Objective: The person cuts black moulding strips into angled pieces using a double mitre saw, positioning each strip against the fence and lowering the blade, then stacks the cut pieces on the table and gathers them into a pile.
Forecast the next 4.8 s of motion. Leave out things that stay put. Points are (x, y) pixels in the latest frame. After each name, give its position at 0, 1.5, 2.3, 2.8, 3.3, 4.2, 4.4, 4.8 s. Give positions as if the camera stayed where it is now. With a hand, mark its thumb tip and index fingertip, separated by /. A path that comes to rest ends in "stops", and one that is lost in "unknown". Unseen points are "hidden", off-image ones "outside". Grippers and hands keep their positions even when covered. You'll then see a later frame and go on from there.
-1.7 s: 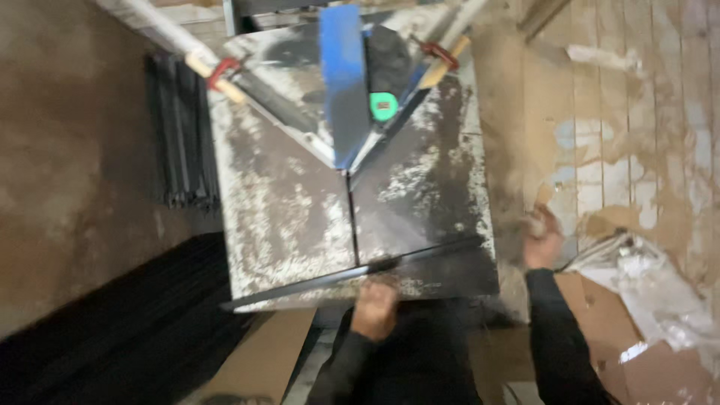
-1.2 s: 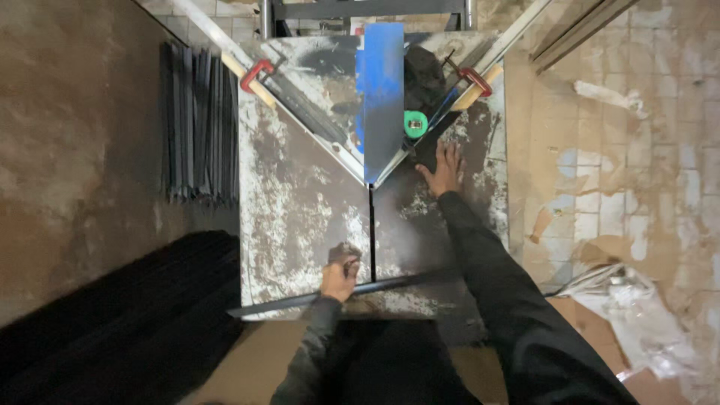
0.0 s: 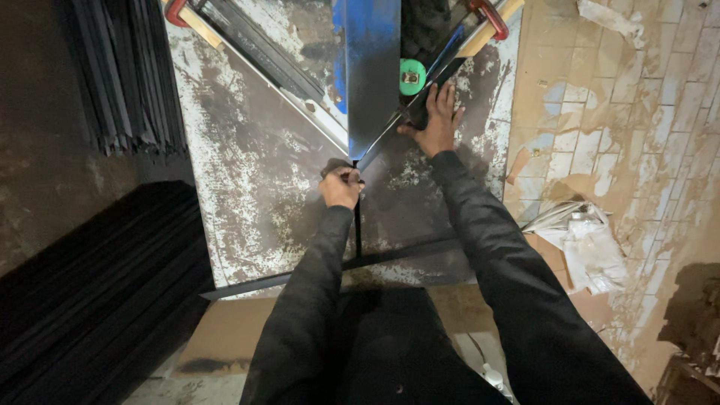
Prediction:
short black moulding strip: (407, 116) (407, 118) (408, 116) (408, 120) (407, 121) (368, 223) (330, 239) (321, 254)
long black moulding strip: (349, 264) (349, 264) (349, 264) (349, 264) (349, 264) (357, 246) (372, 243) (355, 252)
left hand: (358, 167)/(357, 170) (241, 219)/(212, 227) (241, 218)/(211, 224) (241, 217)/(212, 223) (237, 227)/(202, 225) (248, 272)/(240, 261) (270, 281)/(257, 271) (237, 273)/(234, 265)
right hand: (389, 128)/(436, 72) (377, 155)/(409, 102) (374, 151)/(406, 105) (372, 151)/(406, 103) (373, 152)/(407, 91) (348, 210)/(345, 198) (311, 221)/(308, 209) (311, 230)/(308, 206)

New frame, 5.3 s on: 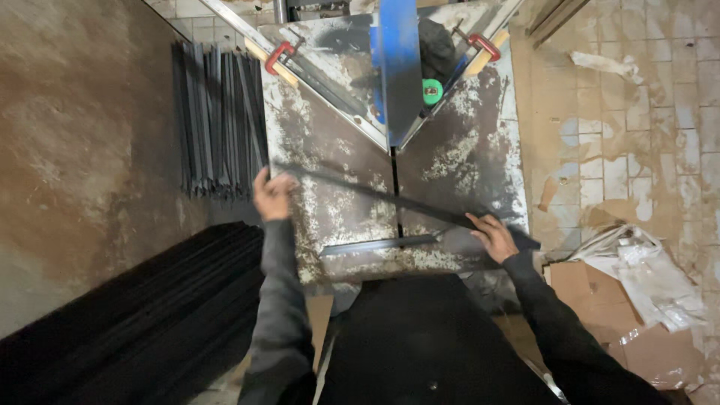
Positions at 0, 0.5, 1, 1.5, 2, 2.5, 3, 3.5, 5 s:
long black moulding strip: (403, 202) (405, 201) (395, 191) (392, 192) (387, 187) (389, 184) (460, 270) (464, 297) (354, 190)
short black moulding strip: hidden hidden hidden hidden hidden hidden (348, 182) (354, 253) (350, 280)
left hand: (285, 173)/(266, 160) (353, 158)/(332, 129) (344, 150)/(323, 118) (363, 158)/(325, 126) (361, 159)/(325, 129) (362, 155)/(325, 124) (369, 191)/(328, 156) (375, 266)/(342, 230) (380, 209)/(345, 171)
right hand: (469, 232)/(465, 211) (451, 243)/(453, 226) (437, 232)/(439, 219) (438, 236)/(441, 222) (461, 254)/(468, 243) (463, 250)/(469, 240) (497, 308)/(508, 291) (512, 344)/(517, 332) (401, 226)/(408, 221)

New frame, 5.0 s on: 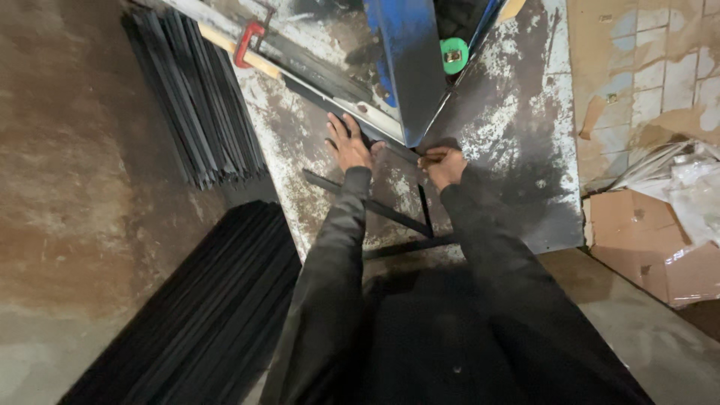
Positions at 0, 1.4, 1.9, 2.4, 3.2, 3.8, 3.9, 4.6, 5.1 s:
long black moulding strip: (358, 124) (353, 123) (364, 179) (378, 222) (382, 244) (384, 241) (403, 226) (445, 191) (449, 180)
left hand: (391, 140)/(343, 103) (388, 140)/(336, 108) (399, 193)/(350, 166) (413, 234)/(372, 204) (374, 249)/(379, 225) (342, 214)/(346, 200) (355, 219)/(354, 203) (404, 224)/(399, 216) (412, 232)/(405, 225)
right hand: (417, 156)/(425, 148) (562, 242)/(571, 242) (571, 299)/(576, 298) (579, 337)/(590, 336) (435, 239)/(432, 221) (578, 252)/(600, 245) (526, 254)/(541, 243) (459, 167)/(487, 130) (452, 166)/(476, 130)

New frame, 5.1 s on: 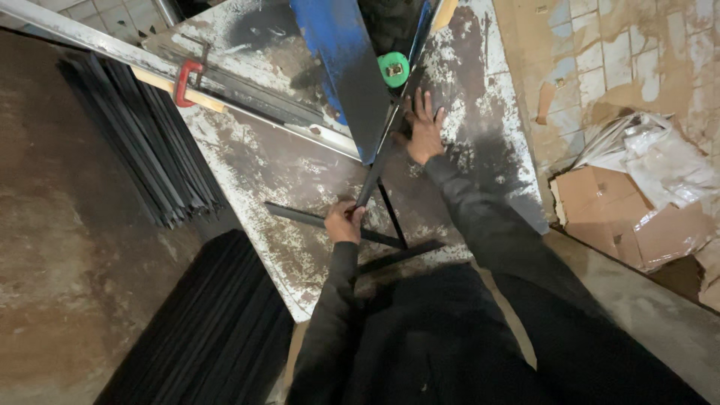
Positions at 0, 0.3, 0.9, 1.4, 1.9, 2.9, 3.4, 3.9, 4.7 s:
long black moulding strip: (387, 144) (395, 121) (400, 107) (402, 105) (390, 78) (417, 125) (464, 178) (463, 172) (463, 172)
short black moulding strip: (333, 224) (333, 224) (333, 224) (333, 224) (333, 224) (323, 246) (338, 247) (383, 200) (382, 175)
left hand: (362, 208)/(353, 202) (368, 186)/(360, 180) (373, 171)/(364, 169) (298, 202)/(292, 202) (257, 214)/(242, 226) (292, 239)/(296, 218) (298, 246)/(294, 236) (345, 216)/(340, 211) (348, 216)/(337, 215)
right hand: (389, 130)/(405, 87) (402, 111)/(413, 58) (401, 119)/(409, 64) (382, 157)/(395, 104) (368, 130)/(382, 69) (394, 173)/(397, 132) (443, 209)/(451, 182) (411, 202)/(420, 177) (385, 161)/(412, 128)

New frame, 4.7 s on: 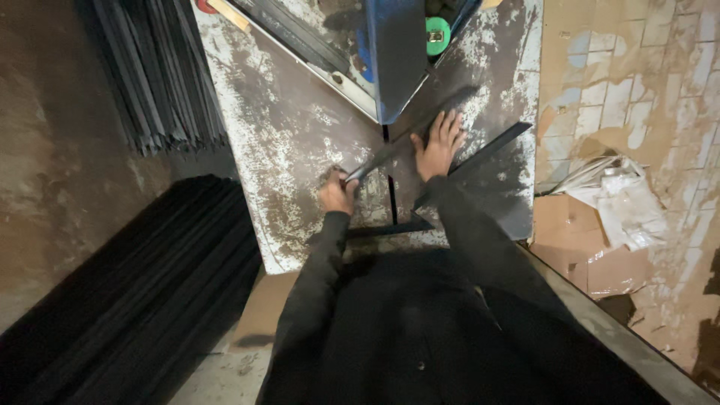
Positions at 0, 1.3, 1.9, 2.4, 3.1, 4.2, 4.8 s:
short black moulding strip: (377, 231) (377, 231) (377, 231) (377, 231) (367, 240) (399, 127) (430, 80)
short black moulding strip: (407, 137) (427, 76) (425, 29) (426, 32) (463, 157) (468, 155) (468, 155)
left hand: (356, 174)/(345, 171) (381, 136)/(375, 139) (265, 161)/(237, 169) (265, 168)/(230, 168) (319, 251)/(322, 241) (348, 178)/(342, 165) (385, 134)/(382, 134)
right hand: (409, 126)/(446, 99) (394, 116)/(437, 54) (392, 78)/(436, 8) (392, 83)/(424, 13) (430, 176)/(452, 137) (394, 133)/(420, 91) (418, 81)/(454, 30)

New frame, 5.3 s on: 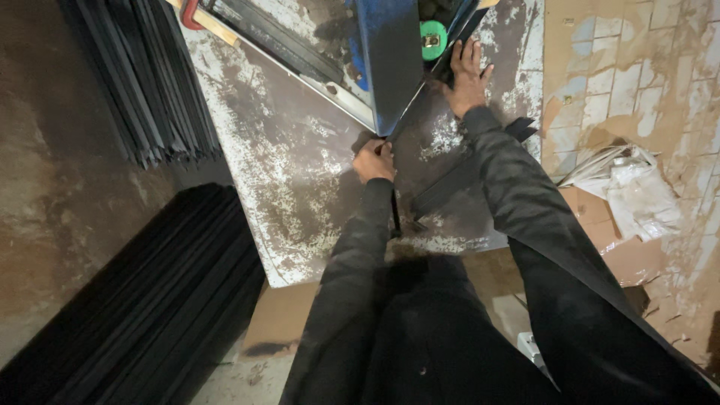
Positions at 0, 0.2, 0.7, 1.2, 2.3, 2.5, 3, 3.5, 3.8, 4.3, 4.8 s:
short black moulding strip: (434, 77) (436, 74) (435, 78) (428, 35) (441, 102) (461, 113) (478, 151) (471, 158) (462, 176) (382, 229) (317, 237)
long black moulding strip: (467, 179) (467, 179) (467, 179) (467, 179) (467, 179) (467, 179) (477, 218) (477, 216) (465, 240) (375, 296) (300, 315)
short black moulding strip: (464, 169) (464, 169) (464, 169) (464, 169) (464, 169) (464, 169) (473, 193) (474, 190) (464, 211) (378, 266) (308, 279)
left hand: (388, 138)/(384, 138) (387, 137)/(384, 136) (282, 220)/(237, 218) (276, 191)/(237, 194) (398, 238)/(402, 228) (416, 238)/(427, 225) (414, 238)/(422, 228) (343, 239)/(349, 222) (254, 192)/(204, 163) (328, 296)/(314, 277) (306, 332)/(281, 328)
right hand: (429, 83)/(456, 22) (405, 113)/(444, 49) (400, 123)/(441, 59) (390, 78)/(433, 6) (419, 150)/(433, 93) (442, 154)/(450, 107) (447, 179)/(473, 138) (453, 204)/(459, 162) (443, 212)/(446, 179) (359, 249)/(348, 233) (335, 266)/(320, 250)

